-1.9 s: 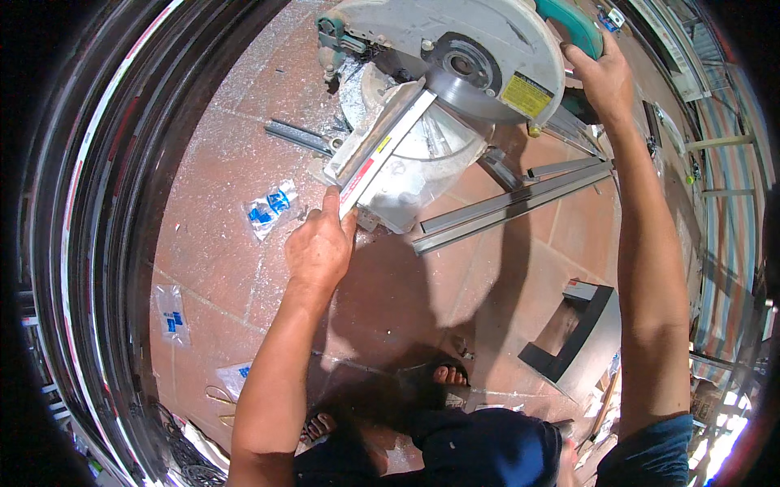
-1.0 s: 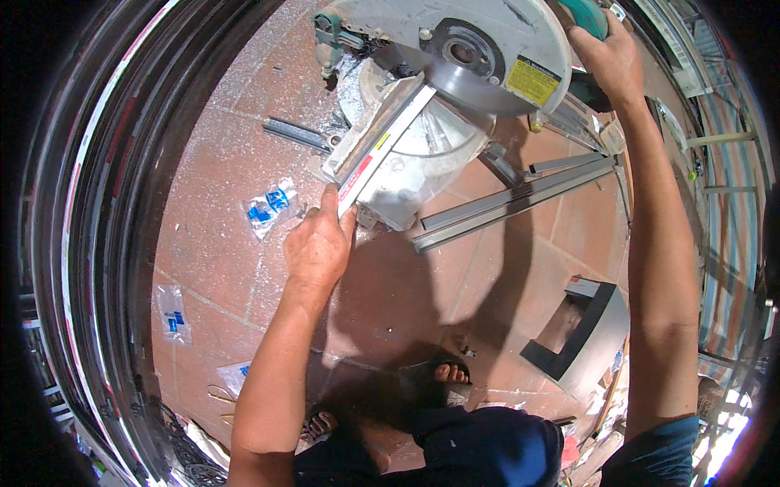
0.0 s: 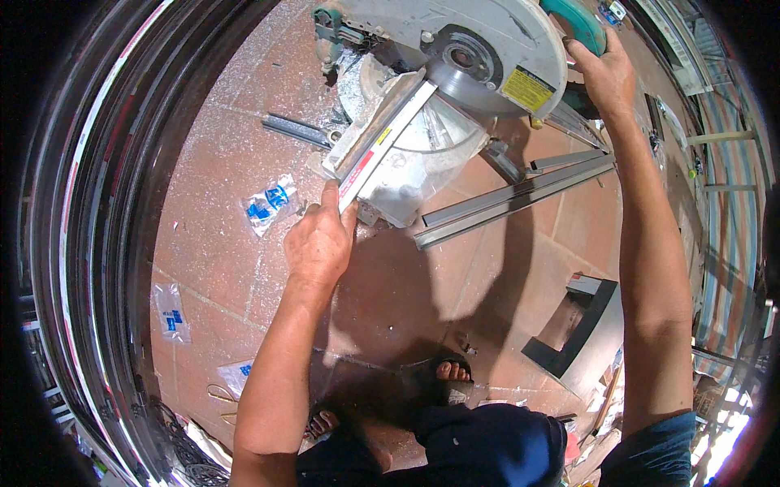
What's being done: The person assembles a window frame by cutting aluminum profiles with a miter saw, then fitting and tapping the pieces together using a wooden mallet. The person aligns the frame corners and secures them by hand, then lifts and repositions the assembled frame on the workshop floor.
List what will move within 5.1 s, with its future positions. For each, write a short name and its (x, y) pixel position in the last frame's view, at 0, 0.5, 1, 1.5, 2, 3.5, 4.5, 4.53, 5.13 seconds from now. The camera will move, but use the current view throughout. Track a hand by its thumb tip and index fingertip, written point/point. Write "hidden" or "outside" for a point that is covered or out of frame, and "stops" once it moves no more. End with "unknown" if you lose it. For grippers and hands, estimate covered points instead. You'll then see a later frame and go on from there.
miter saw with green handle: (470, 56) (470, 56) (470, 60) (465, 51) outside hidden hidden hidden hidden
short aluminum strip with white film: (385, 144) (385, 143) (385, 144) (389, 143) (311, 365) hidden hidden hidden hidden
left hand: (352, 208)/(328, 183) (353, 209)/(331, 187) (354, 208)/(331, 185) (364, 208)/(342, 189) (304, 423)/(290, 405) unknown

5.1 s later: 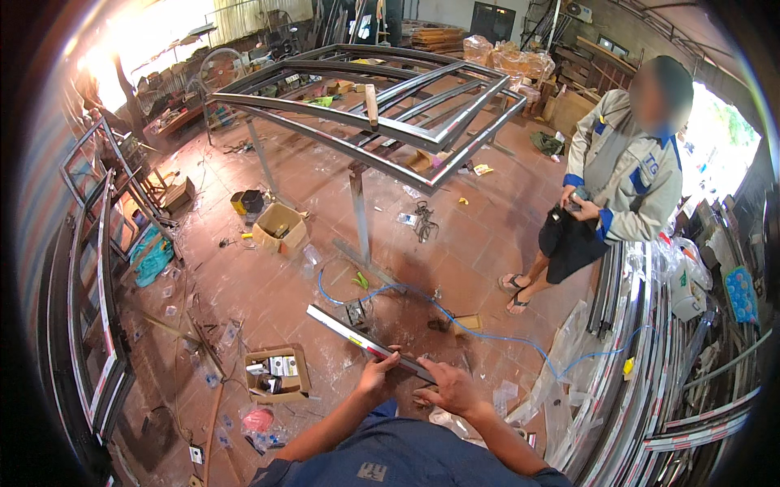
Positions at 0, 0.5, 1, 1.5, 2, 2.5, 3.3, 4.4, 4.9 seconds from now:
short aluminum strip with white film: (370, 347) (378, 224) (398, 171) (397, 175) (401, 175) (398, 175) (404, 177) (412, 183) (411, 182)
left hand: (394, 352)/(399, 347) (387, 246)/(383, 218) (398, 179)/(386, 168) (391, 179)/(383, 168) (390, 178)/(379, 169) (386, 177)/(377, 169) (396, 170)/(386, 172) (407, 181)/(400, 179) (403, 177)/(394, 177)
right hand: (420, 387)/(424, 360) (408, 257)/(411, 244) (421, 187)/(427, 184) (417, 185)/(425, 185) (426, 191)/(427, 182) (425, 190)/(424, 184) (424, 182)/(430, 188) (427, 190)/(427, 187) (436, 204)/(424, 181)

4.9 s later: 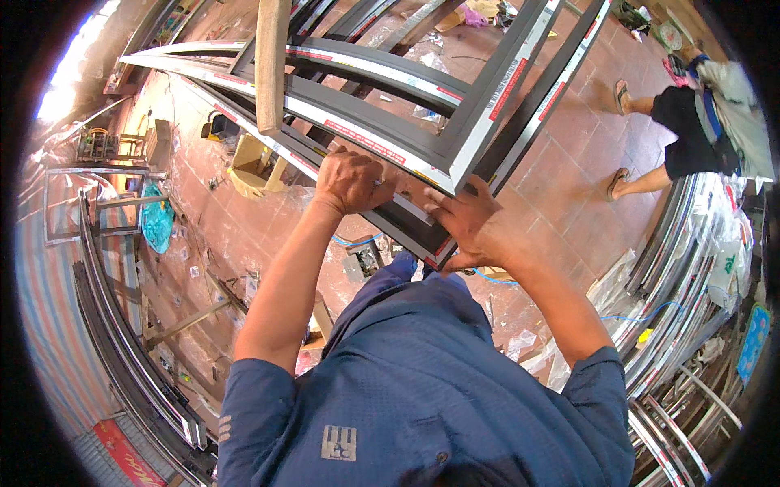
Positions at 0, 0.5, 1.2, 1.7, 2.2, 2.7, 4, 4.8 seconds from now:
short aluminum strip with white film: (405, 205) (400, 203) (399, 202) (398, 198) (401, 197) (399, 192) (380, 181) (382, 183)
left hand: (390, 184)/(372, 181) (382, 181)/(374, 179) (380, 183)/(376, 175) (381, 183)/(373, 174) (385, 175)/(376, 169) (389, 174)/(371, 173) (366, 167)/(354, 158) (365, 163)/(352, 156)
right hand: (448, 276)/(431, 205) (440, 279)/(435, 214) (415, 232)/(429, 214) (418, 225)/(434, 215) (418, 224)/(435, 212) (407, 262)/(420, 189) (361, 225)/(397, 181) (365, 192)/(399, 209)

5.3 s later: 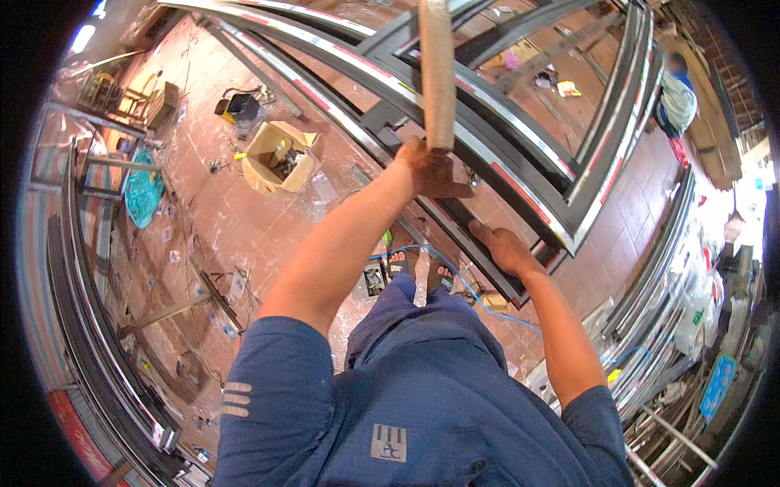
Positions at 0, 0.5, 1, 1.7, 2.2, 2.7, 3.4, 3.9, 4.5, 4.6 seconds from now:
short aluminum strip with white film: (466, 217) (475, 215) (471, 215) (461, 214) (454, 213) (446, 200) (442, 196) (441, 189) (442, 195) (442, 196)
large dark aluminum window frame: (451, 30) (451, 30) (451, 30) (451, 30) (451, 30) outside outside outside stops
left hand: (468, 197)/(432, 183) (471, 193)/(442, 184) (469, 198)/(437, 186) (467, 212)/(458, 198) (365, 136)/(362, 119) (278, 45)/(321, 37) (357, 1)/(374, 20) (384, 102)/(378, 99) (402, 111)/(389, 95) (421, 123)/(402, 94)
right hand: (471, 222)/(479, 248) (478, 223)/(494, 252) (473, 225)/(488, 243) (451, 220)/(472, 229) (425, 200)/(453, 205) (383, 161)/(419, 172) (379, 161)/(415, 185) (382, 156)/(421, 175) stops

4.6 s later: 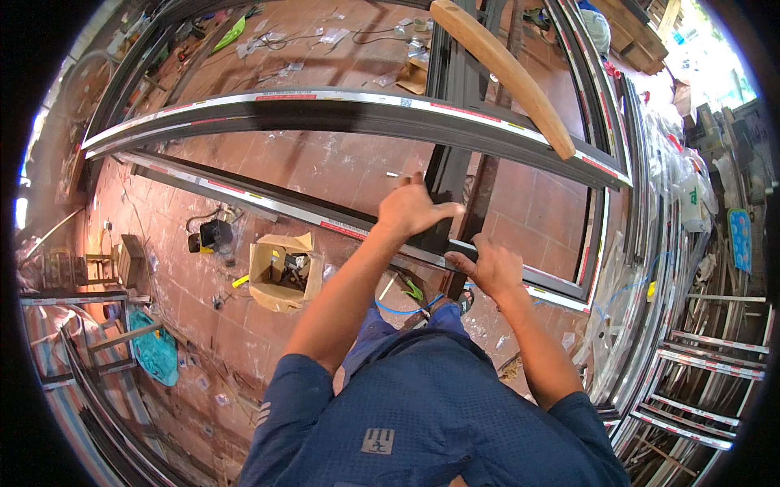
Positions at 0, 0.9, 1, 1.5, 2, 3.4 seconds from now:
left hand: (457, 210)/(414, 181) (465, 206)/(430, 161) (460, 204)/(427, 158) (460, 197)/(436, 155) (468, 205)/(433, 161) (462, 208)/(434, 170)
right hand: (448, 257)/(478, 252) (445, 262)/(478, 231) (426, 276)/(466, 222) (446, 230)/(469, 227) (467, 232)/(488, 255) (498, 211)/(491, 224)

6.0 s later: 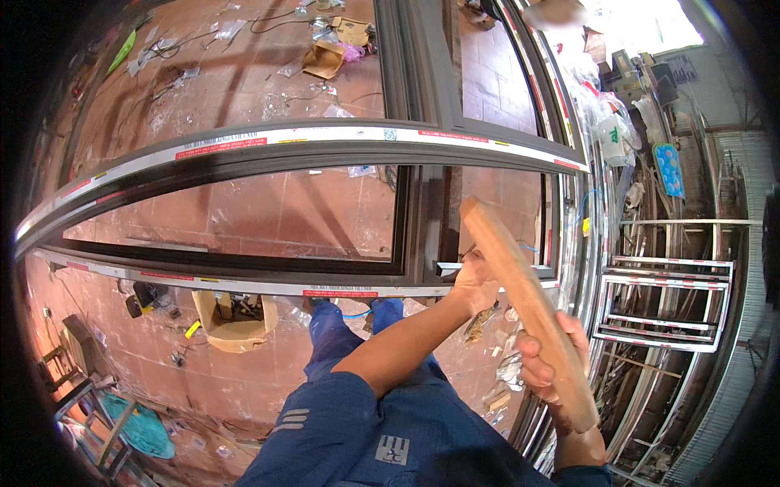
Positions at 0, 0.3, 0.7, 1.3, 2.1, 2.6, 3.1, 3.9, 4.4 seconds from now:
short aluminum strip with white film: (492, 268) (492, 267) (488, 266) (489, 266) (472, 263) (478, 262) (480, 264) (507, 261) (487, 266)
wooden club mallet: (530, 307) (536, 312) (540, 309) (547, 326) (543, 302) (559, 297) (559, 299) (525, 272) (275, 303)
left hand: (473, 257)/(482, 247) (489, 280)/(489, 269) (484, 279)/(483, 265) (507, 288)/(480, 267) (491, 281)/(453, 266) (513, 262)/(469, 265) (518, 259)/(478, 267) (541, 287)/(514, 264) (309, 314)/(282, 274)
right hand: (560, 310)/(520, 317) (554, 303)/(518, 311) (558, 302)/(522, 306) (565, 350)/(539, 328) (541, 346)/(540, 309) (553, 334)/(551, 305) (551, 331)/(555, 303) (532, 331)/(545, 287) (450, 266)/(466, 272)

